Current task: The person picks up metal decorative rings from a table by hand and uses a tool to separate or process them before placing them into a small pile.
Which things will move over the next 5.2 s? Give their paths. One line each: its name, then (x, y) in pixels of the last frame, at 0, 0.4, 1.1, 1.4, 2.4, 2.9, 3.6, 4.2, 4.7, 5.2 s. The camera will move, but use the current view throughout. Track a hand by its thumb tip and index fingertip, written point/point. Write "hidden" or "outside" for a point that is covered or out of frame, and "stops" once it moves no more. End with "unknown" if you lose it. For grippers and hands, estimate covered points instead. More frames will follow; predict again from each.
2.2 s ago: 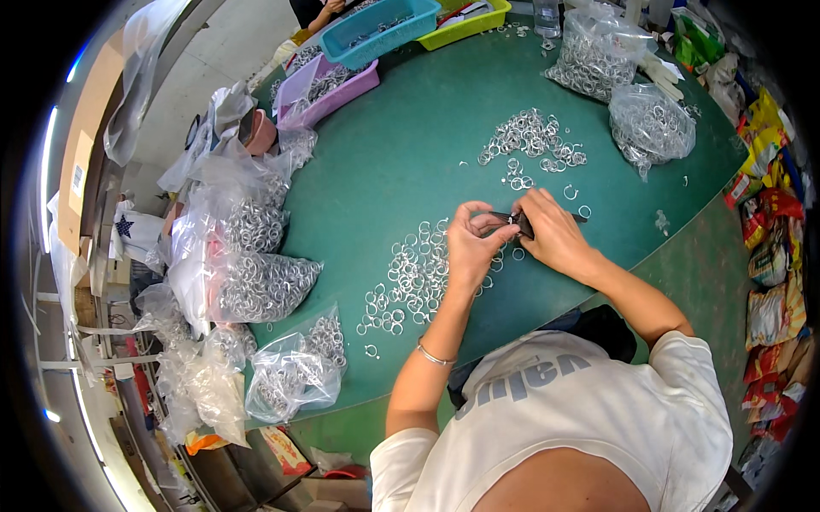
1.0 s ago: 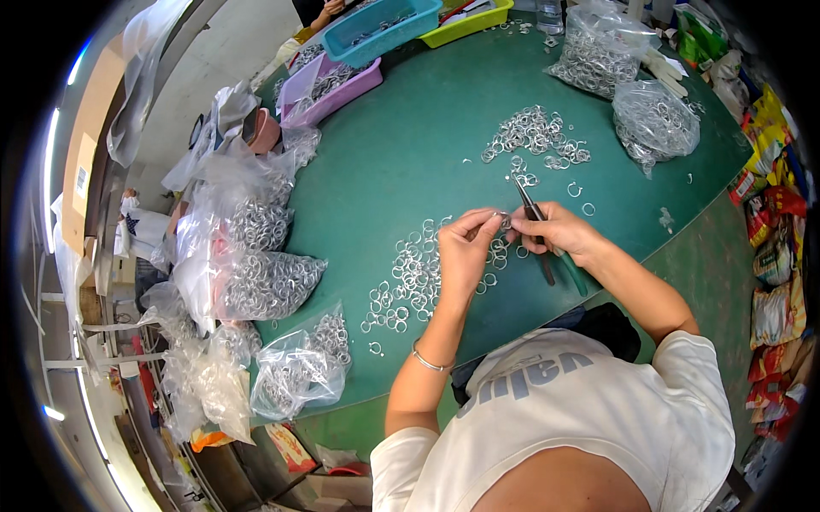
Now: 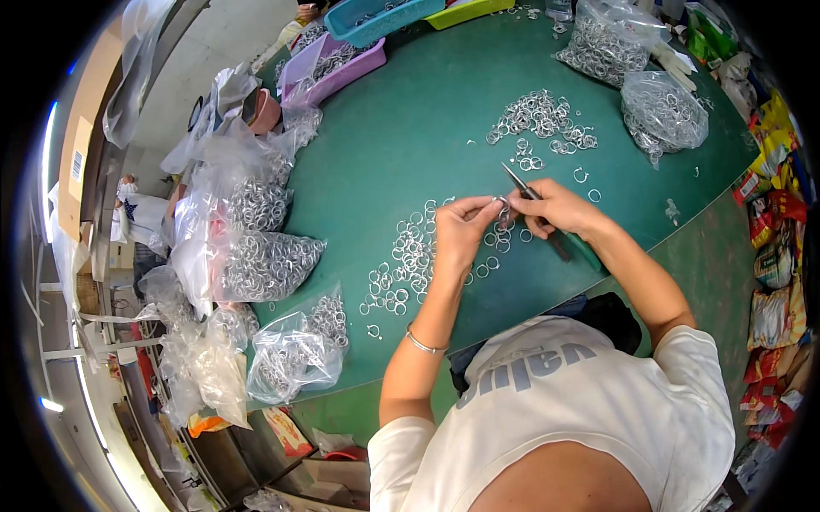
green-handled pliers: (533, 200) (541, 189) (533, 209) (537, 205) (536, 208) (536, 225) (529, 229) (534, 230) (527, 241) (528, 251)
silver metal ring: (505, 207) (512, 198) (507, 222) (504, 213) (507, 228) (503, 230) (495, 227) (506, 231) (501, 239) (498, 249)
left hand: (499, 204)/(499, 202) (488, 213)/(488, 206) (503, 229)/(498, 214) (492, 218)/(491, 214) (497, 238)/(495, 226) (498, 248)/(497, 242) (490, 229)/(494, 229) (496, 238)/(497, 228) (486, 241)/(490, 240) (490, 252)/(497, 258)
right hand: (511, 206)/(520, 218) (513, 194)/(519, 200) (519, 218)/(526, 213) (515, 214)/(523, 218) (518, 210)/(522, 222) (510, 225)/(514, 231) (501, 234)/(509, 230) (507, 233)/(516, 248) (507, 240)/(511, 232) (510, 257)/(511, 246)

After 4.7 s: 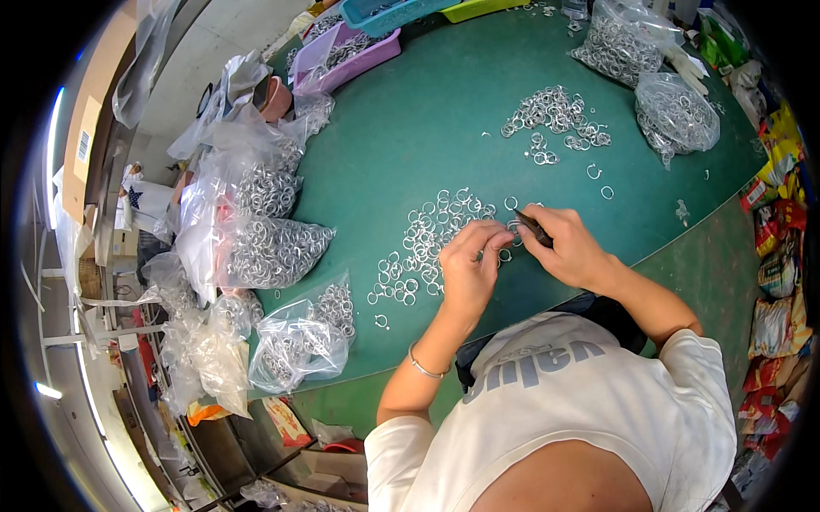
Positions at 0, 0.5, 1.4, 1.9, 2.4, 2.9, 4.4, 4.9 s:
green-handled pliers: (541, 234) (541, 243) (538, 217) (572, 147) (573, 178) (570, 189) (549, 237) (549, 242)
silver metal ring: (515, 230) (512, 241) (521, 219) (551, 155) hidden hidden hidden hidden
silver metal ring: hidden hidden hidden hidden (540, 188) (537, 204) (539, 232) (543, 236)
left hand: (500, 232)/(504, 232) (503, 244)/(510, 250) (484, 231)/(487, 237) (510, 207)/(499, 193) (530, 188)/(532, 180) (525, 209)/(524, 198) (539, 241)/(535, 216) (542, 248)/(541, 224)
right hand: (521, 232)/(526, 224) (524, 249)/(525, 239) (531, 219)/(532, 212) (559, 155)/(564, 154) (547, 180)/(552, 182) (541, 190)/(543, 193) (548, 243)/(556, 229) (548, 249)/(559, 239)

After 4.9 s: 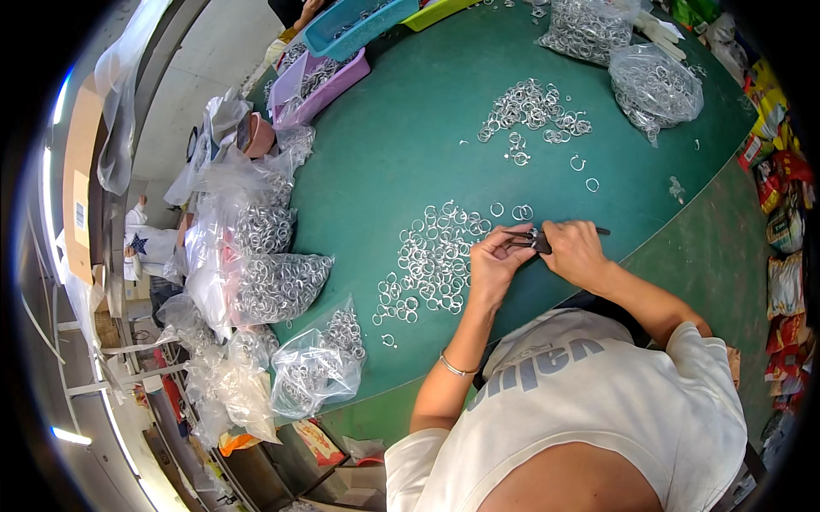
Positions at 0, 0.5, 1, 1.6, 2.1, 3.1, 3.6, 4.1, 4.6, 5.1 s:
green-handled pliers: (542, 242) (566, 211) (556, 217) (553, 211) (568, 210) (559, 90) (558, 85) (563, 97) (551, 110) (558, 116)
silver metal ring: (533, 238) (522, 220) (524, 229) (523, 233) (531, 226) hidden hidden hidden hidden hidden
silver metal ring: hidden hidden hidden hidden hidden hidden (529, 99) (533, 108) (519, 121) (529, 136)
left hand: (534, 251)/(529, 226) (510, 225)/(513, 219) (513, 235)/(512, 228) (509, 236)/(511, 229) (486, 236)/(486, 232) (510, 134)/(511, 121) (541, 108)/(527, 90) (499, 115)/(495, 103) (502, 123)/(505, 118) (514, 145)/(507, 131)
right hand: (541, 249)/(551, 238) (541, 221)/(542, 225) (529, 226)/(532, 224) (529, 228)/(519, 223) (537, 217)/(531, 207) (543, 98)/(550, 96) (536, 92)/(541, 94) (538, 104)/(539, 103) (528, 117)/(531, 112) (529, 126)/(534, 125)

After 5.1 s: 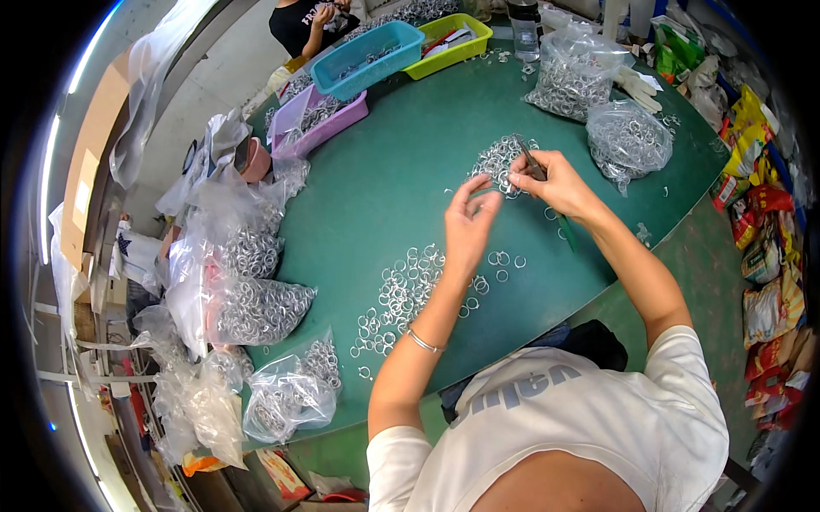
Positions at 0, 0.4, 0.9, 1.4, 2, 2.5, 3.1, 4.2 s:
green-handled pliers: (536, 169) (532, 198) (520, 209) (520, 215) (508, 253) (506, 267) (510, 264) (518, 245)
silver metal ring: (509, 187) (497, 201) (486, 214) (475, 226) (477, 244) (494, 263) (480, 259) (489, 258)
left hand: (494, 195)/(489, 182) (486, 209)/(482, 202) (478, 217)/(478, 206) (476, 235)/(475, 229) (482, 253)/(478, 242) (494, 274)/(492, 257) (480, 266)/(479, 254) (469, 268)/(473, 269)
right hand: (509, 177)/(513, 177) (509, 199)/(512, 196) (493, 215)/(497, 213) (495, 223)/(501, 218) (500, 261)/(504, 247) (507, 273)/(511, 258) (516, 270)/(519, 259) (494, 248)/(493, 248)

